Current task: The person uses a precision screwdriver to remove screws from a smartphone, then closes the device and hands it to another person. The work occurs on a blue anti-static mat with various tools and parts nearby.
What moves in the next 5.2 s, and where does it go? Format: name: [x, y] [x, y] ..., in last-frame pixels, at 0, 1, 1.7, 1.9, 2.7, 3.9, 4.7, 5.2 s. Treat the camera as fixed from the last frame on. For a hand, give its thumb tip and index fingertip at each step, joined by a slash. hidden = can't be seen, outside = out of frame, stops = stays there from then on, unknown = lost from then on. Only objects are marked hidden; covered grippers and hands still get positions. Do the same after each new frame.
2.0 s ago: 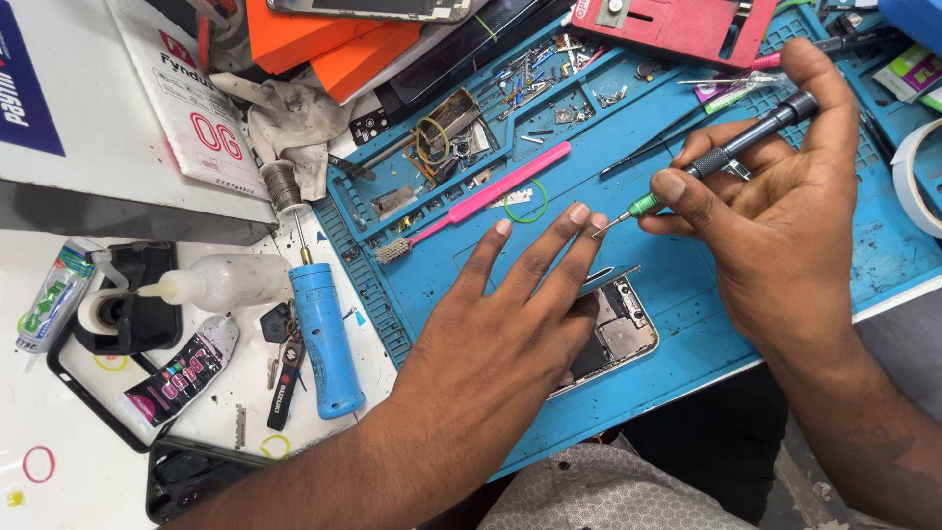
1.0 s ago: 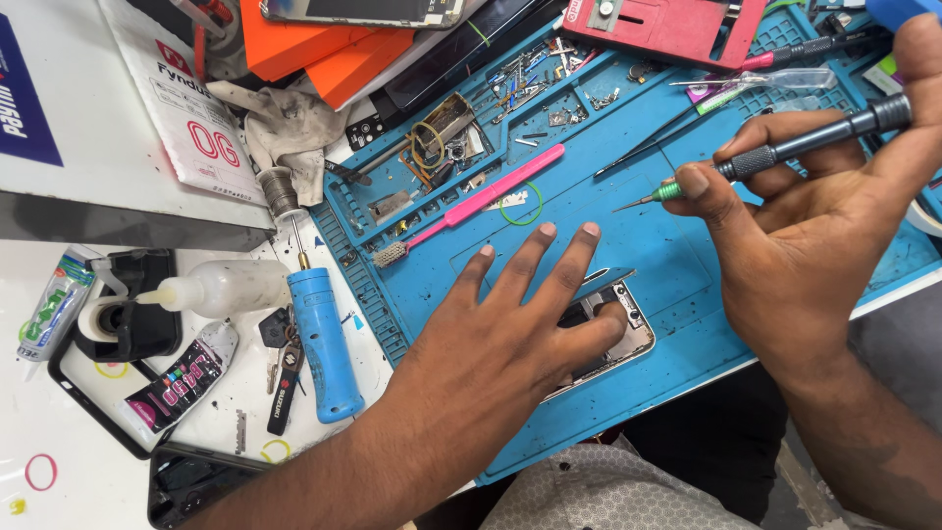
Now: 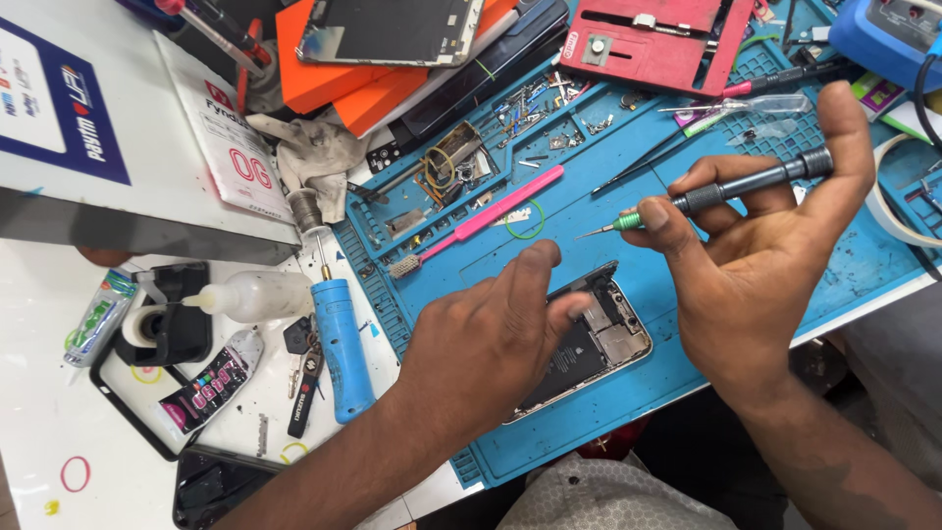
precision screwdriver with green collar: [718, 193] [699, 215] [703, 224] [712, 229] [707, 229] [800, 254] [703, 311] [679, 313]
left hand: [587, 310]/[542, 255] [556, 287]/[536, 271] [558, 286]/[539, 272] [559, 289]/[539, 272] [562, 292]/[543, 272] [569, 322]/[532, 273] [580, 333]/[544, 286] [531, 319]/[540, 269]
right hand: [654, 209]/[827, 115] [637, 231]/[795, 135] [642, 247]/[802, 154] [652, 251]/[818, 159] [649, 252]/[811, 163] [737, 251]/[780, 237] [642, 316]/[753, 262] [627, 316]/[706, 267]

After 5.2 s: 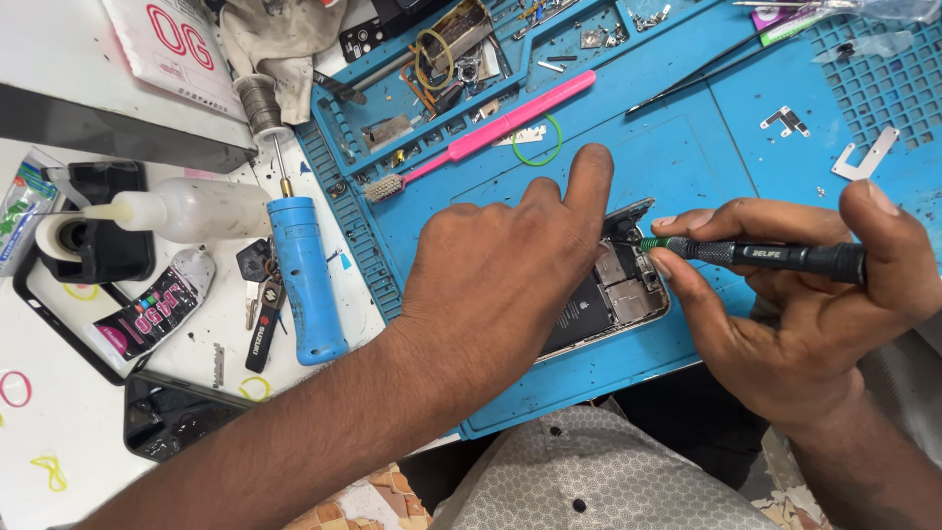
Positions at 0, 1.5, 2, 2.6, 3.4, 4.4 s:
precision screwdriver with green collar: [751, 255] [615, 222] [613, 225] hidden hidden hidden
left hand: [548, 250]/[566, 187] [586, 243]/[579, 157] [590, 236]/[579, 162] [601, 234]/[577, 147] [598, 242]/[573, 147] [600, 243]/[578, 137]
right hand: [668, 252]/[825, 196] [615, 253]/[642, 203] [622, 255]/[618, 198] [634, 247]/[621, 217] [620, 247]/[620, 182] [624, 244]/[629, 197]

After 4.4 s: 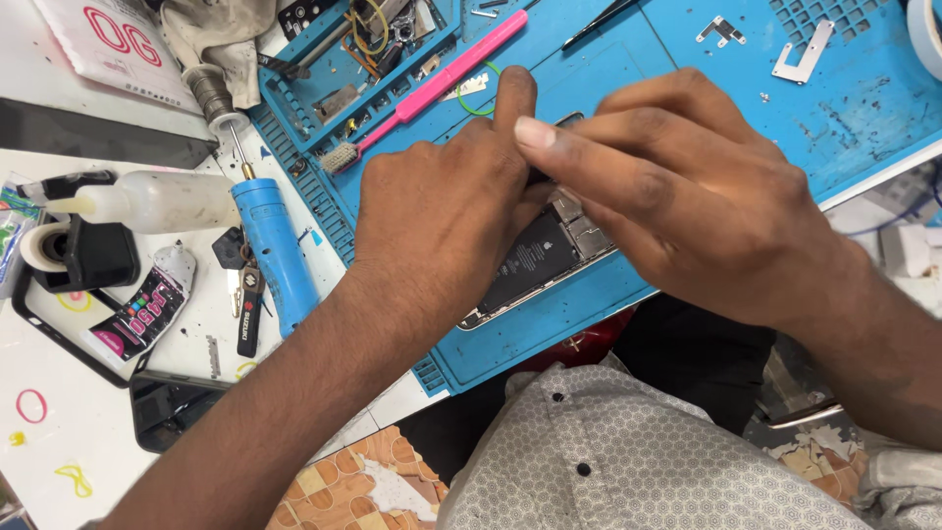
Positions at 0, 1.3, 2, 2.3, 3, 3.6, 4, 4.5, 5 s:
precision screwdriver with green collar: hidden [636, 172] [598, 192] [569, 197] [578, 180] [579, 185] [572, 183] [939, 86] outside
left hand: [550, 193]/[510, 85] [550, 195]/[503, 108] [542, 187]/[505, 113] [534, 177]/[506, 96] [532, 180]/[503, 105] [528, 179]/[507, 86] [536, 185]/[505, 119] [558, 193]/[497, 115] [511, 219]/[468, 168]
right hand: [564, 188]/[540, 131] [604, 196]/[652, 101] [592, 222]/[598, 156] [570, 219]/[555, 154] [569, 215]/[562, 141] [589, 206]/[560, 127] [578, 220]/[565, 145] [865, 103]/[872, 77] outside

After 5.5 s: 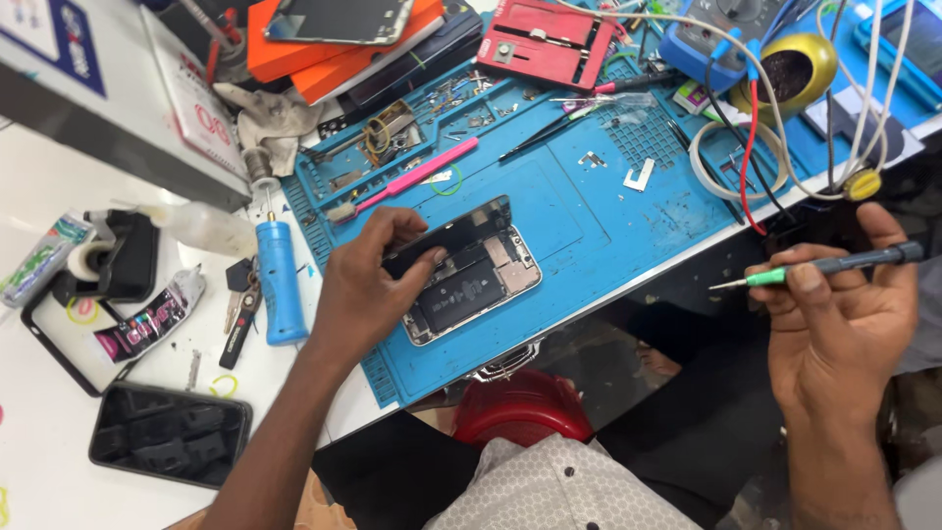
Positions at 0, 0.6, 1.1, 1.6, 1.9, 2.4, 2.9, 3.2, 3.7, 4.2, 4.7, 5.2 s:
precision screwdriver with green collar: [827, 266] [702, 260] [584, 190] [534, 294] [536, 332] hidden hidden hidden hidden hidden hidden hidden
opened smartphone with hinged screen: [464, 277] [451, 293] [434, 284] [438, 255] [444, 246] [452, 243] [464, 240] [467, 244] [466, 246] [464, 241] [467, 244] [473, 253]
left hand: [438, 258]/[416, 230] [431, 269]/[419, 255] [418, 258]/[409, 244] [425, 248]/[414, 233] [424, 270]/[411, 240] [434, 273]/[415, 246] [425, 273]/[422, 254] [422, 279]/[425, 258] [420, 279]/[421, 260] [424, 273]/[421, 254] [419, 278]/[423, 259] [424, 287]/[423, 269]
right hand: [799, 265]/[860, 218] [674, 265]/[765, 218] [555, 198]/[618, 127] [534, 291]/[551, 273] [538, 324]/[557, 299] [571, 345]/[569, 326] [586, 360]/[583, 346] [581, 362]/[587, 357] [585, 362]/[592, 357] [596, 370]/[606, 371] [588, 357]/[594, 355] [591, 366]/[584, 348]

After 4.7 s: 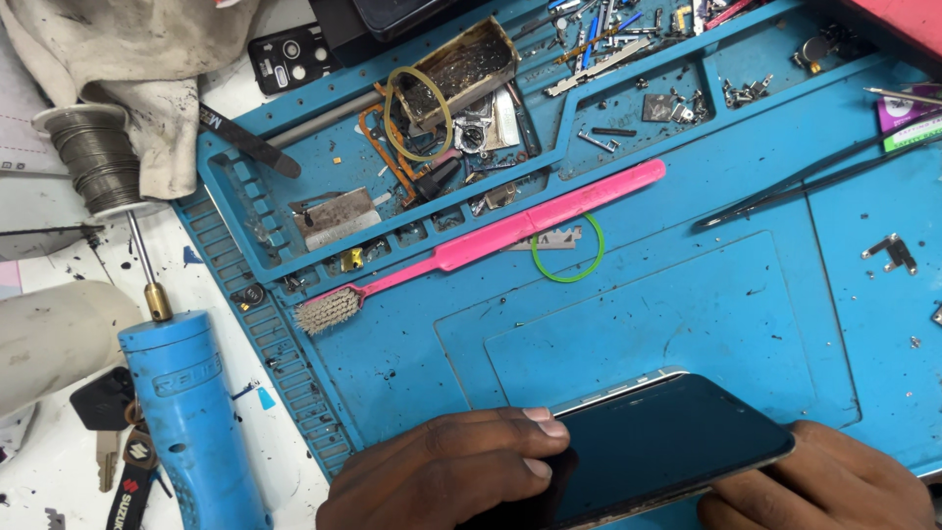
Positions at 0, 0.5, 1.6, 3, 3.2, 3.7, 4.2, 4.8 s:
opened smartphone with hinged screen: [633, 450] [637, 457] [607, 502] outside outside outside outside outside
left hand: [521, 505]/[534, 473] [524, 508]/[529, 483] [551, 480]/[541, 463] outside/[539, 496] outside/[537, 502] outside/[541, 506] outside/[546, 490] outside/[542, 489]
right hand: [712, 487]/[726, 495] [711, 497]/[705, 466] outside outside unknown

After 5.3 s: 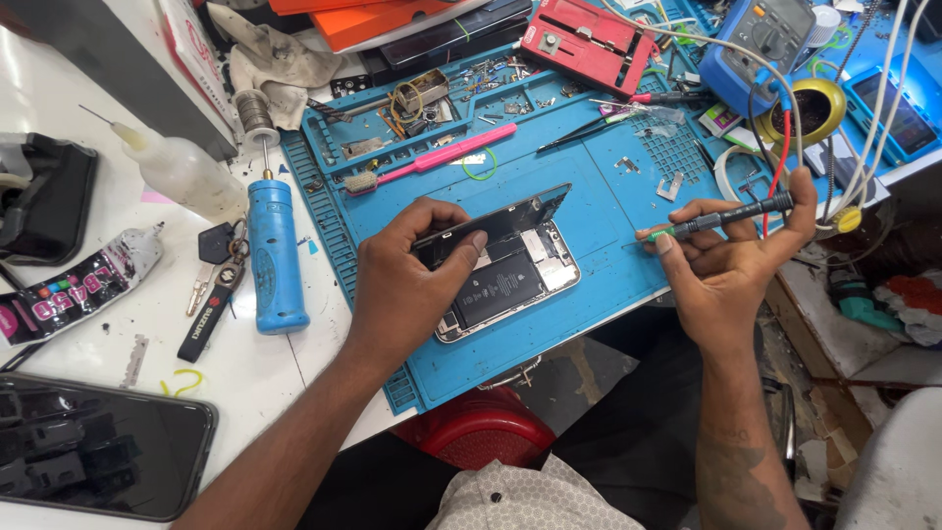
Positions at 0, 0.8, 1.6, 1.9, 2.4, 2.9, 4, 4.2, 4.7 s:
precision screwdriver with green collar: [717, 219] [720, 243] [724, 234] [641, 212] [603, 213] [602, 213] [622, 233] [633, 234] [572, 226]
left hand: [478, 240]/[470, 231] [476, 240]/[467, 231] [476, 242]/[466, 231] [476, 242]/[466, 231] [474, 240]/[462, 228] [474, 243]/[462, 231] [482, 246]/[464, 218] [478, 250]/[455, 206] [466, 254]/[466, 235]
right hand: [666, 236]/[792, 189] [673, 253]/[782, 222] [674, 247]/[797, 220] [598, 230]/[698, 188] [557, 230]/[629, 183] [556, 232]/[627, 189] [574, 248]/[654, 202] [580, 254]/[630, 221] [539, 210]/[544, 196]

